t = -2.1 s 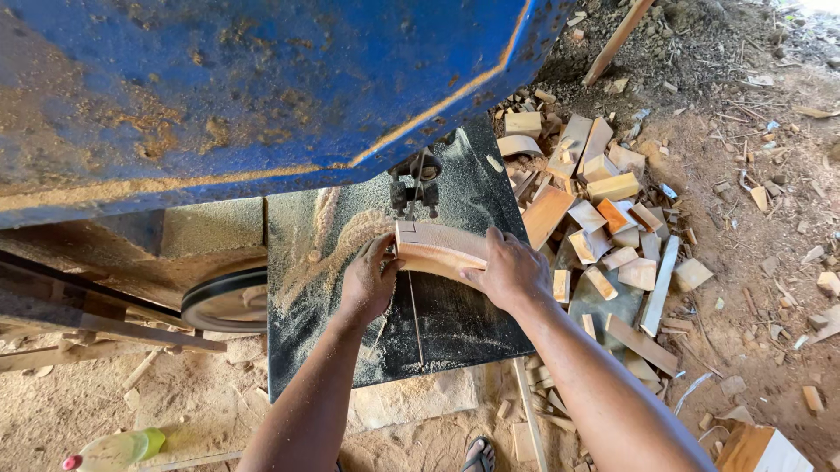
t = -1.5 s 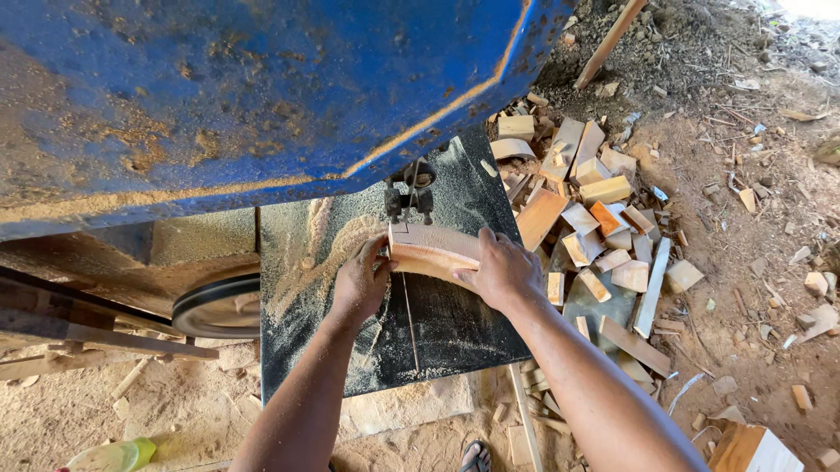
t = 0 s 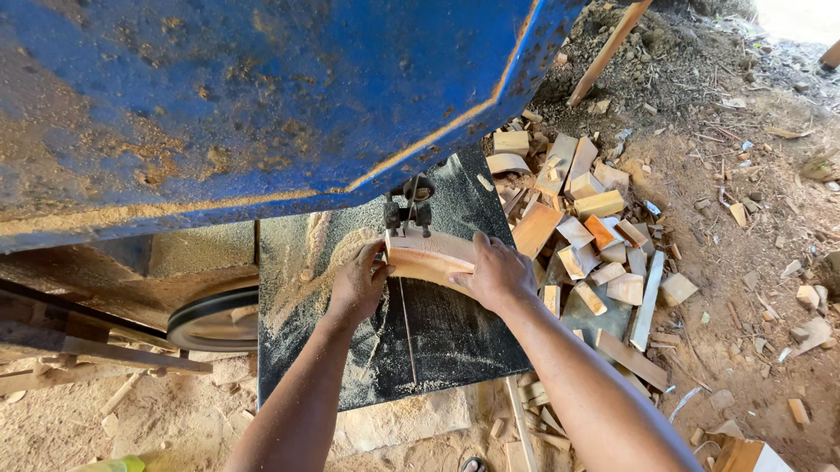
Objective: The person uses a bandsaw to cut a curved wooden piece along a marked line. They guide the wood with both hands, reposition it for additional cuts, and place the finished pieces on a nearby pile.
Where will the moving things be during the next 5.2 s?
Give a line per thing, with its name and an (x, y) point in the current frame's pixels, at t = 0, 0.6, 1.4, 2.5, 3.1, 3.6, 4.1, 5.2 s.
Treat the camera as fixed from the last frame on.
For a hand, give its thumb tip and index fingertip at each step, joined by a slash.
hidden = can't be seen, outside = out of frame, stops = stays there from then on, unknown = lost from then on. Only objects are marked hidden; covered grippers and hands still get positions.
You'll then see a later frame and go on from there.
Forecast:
curved wooden piece: (432, 257) (433, 271) outside outside outside outside outside outside
small wooden offcut: (388, 244) (381, 274) outside outside hidden hidden hidden hidden
left hand: (389, 267)/(384, 242) (389, 285)/(386, 262) outside/(381, 464) outside outside outside outside outside
right hand: (448, 282)/(480, 248) (454, 299)/(484, 242) outside outside outside outside outside outside

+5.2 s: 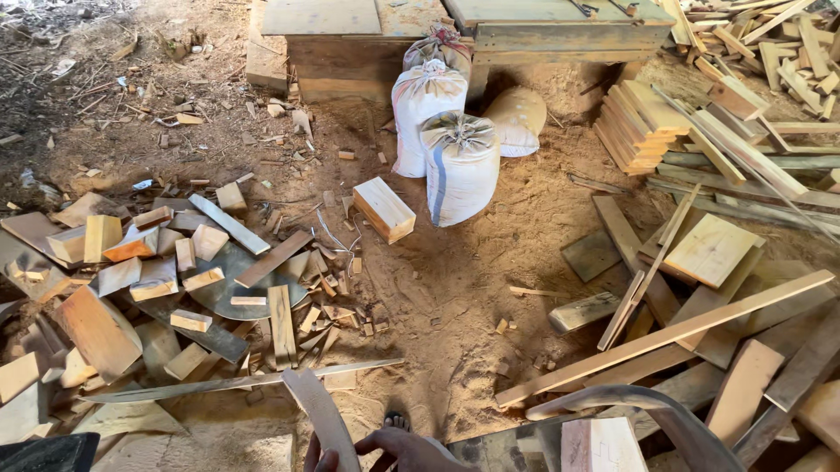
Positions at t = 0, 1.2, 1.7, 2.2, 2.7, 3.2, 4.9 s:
curved wooden piece: (323, 422) (529, 427) outside outside (555, 448) (571, 446) (621, 425)
thick wooden block with marked outline: (601, 448) (601, 448) (601, 448) (601, 448) (601, 448) (601, 448) outside
left hand: (336, 430)/(320, 411) (431, 442)/(425, 400) outside outside stops
right hand: outside/(354, 451) (482, 452)/(488, 409) outside outside outside outside outside

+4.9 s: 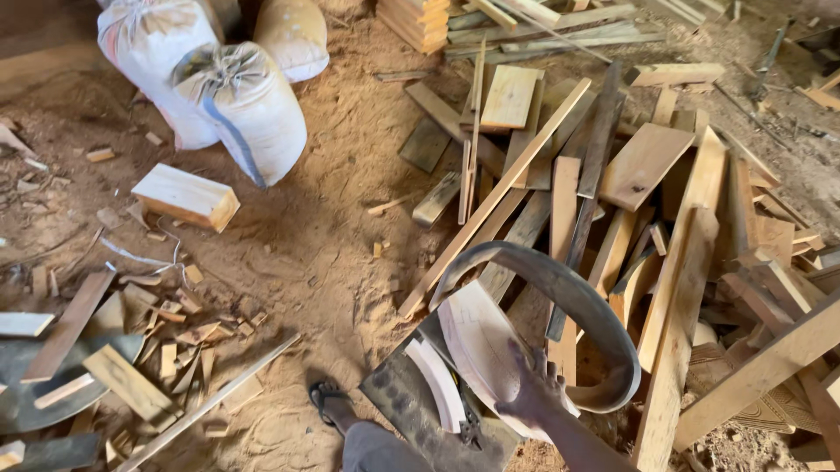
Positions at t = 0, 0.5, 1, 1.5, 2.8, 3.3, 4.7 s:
thick wooden block with marked outline: (496, 357) (482, 375) (428, 384) outside outside outside outside
right hand: (492, 413)/(512, 338) (501, 366)/(485, 371) (459, 401)/(443, 362) outside outside outside outside

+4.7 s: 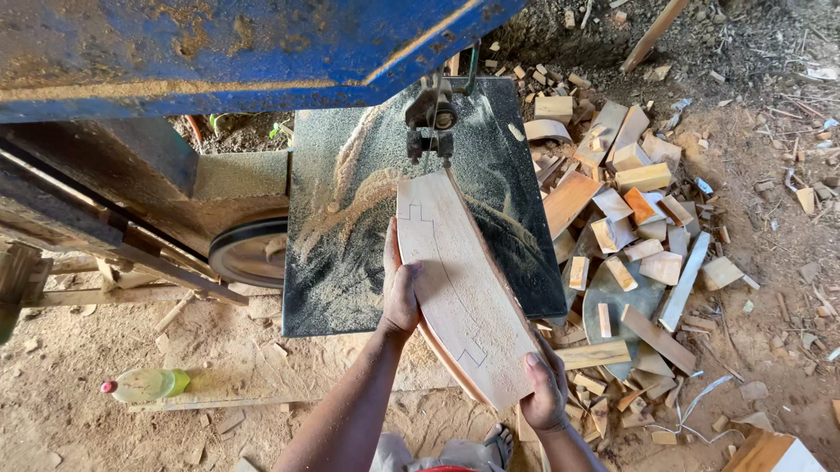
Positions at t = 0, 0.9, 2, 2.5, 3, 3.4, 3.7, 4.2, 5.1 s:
thick wooden block with marked outline: (459, 286) (462, 281) (459, 280) (457, 278) (455, 276) (454, 274) (453, 274) (452, 271) (452, 264)
left hand: (417, 268)/(395, 217) (418, 264)/(397, 214) (415, 259)/(394, 207) (414, 257)/(393, 207) (412, 252)/(391, 202) (412, 248)/(391, 200) (412, 246)/(391, 199) (412, 241)/(390, 196) (421, 269)/(391, 226)
right hand: (528, 366)/(529, 356) (525, 362)/(531, 351) (530, 357)/(529, 340) (529, 356)/(528, 337) (523, 357)/(523, 340) (516, 355)/(521, 341) (516, 350)/(522, 337) (517, 350)/(519, 337) (512, 342)/(518, 327)

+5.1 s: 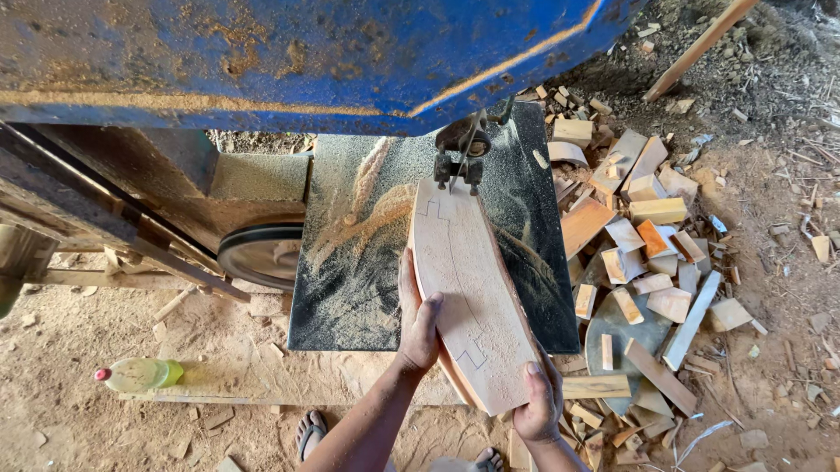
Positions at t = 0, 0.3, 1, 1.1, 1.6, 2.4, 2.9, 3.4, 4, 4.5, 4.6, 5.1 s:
thick wooden block with marked outline: (469, 292) (470, 293) (472, 288) (472, 287) (473, 288) (477, 286) (476, 282) (475, 279) (473, 278) stops
left hand: (439, 298)/(410, 248) (443, 299)/(413, 247) (447, 293)/(415, 243) (447, 292)/(414, 242) (447, 295)/(415, 244) (454, 294)/(419, 244) (453, 289)/(419, 238) (451, 286)/(415, 235) (445, 284)/(412, 232) (444, 280)/(412, 228) stops
right hand: (523, 376)/(531, 363) (526, 371)/(533, 359) (529, 367)/(537, 354) (530, 366)/(537, 354) (529, 364)/(538, 353) (550, 354)/(545, 332) (542, 356)/(541, 343) (533, 356)/(538, 345) (527, 357)/(534, 346) (526, 352)/(533, 342) (528, 352)/(533, 342) (540, 345)/(534, 325)

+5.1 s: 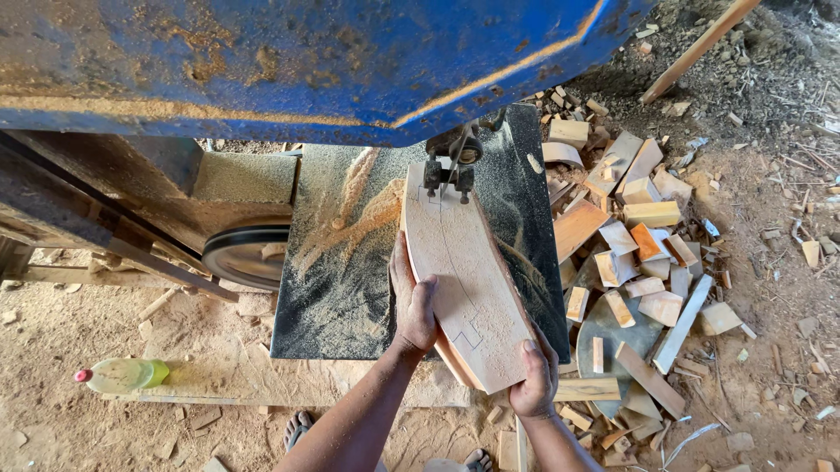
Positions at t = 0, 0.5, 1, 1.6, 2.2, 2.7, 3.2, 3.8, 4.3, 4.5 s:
thick wooden block with marked outline: (463, 277) (463, 276) (463, 274) (460, 268) (458, 265) (458, 263) stops
left hand: (437, 283)/(403, 229) (437, 281)/(402, 229) (437, 278)/(402, 226) (435, 272)/(401, 221) (434, 268)/(402, 216) (434, 263)/(402, 213) (431, 260)/(404, 210) (427, 256)/(401, 208) stops
right hand: (531, 351)/(525, 331) (521, 354)/(526, 344) (523, 351)/(524, 341) (529, 344)/(524, 322) (513, 343)/(518, 334) (512, 339)/(517, 329) (508, 338)/(515, 326) stops

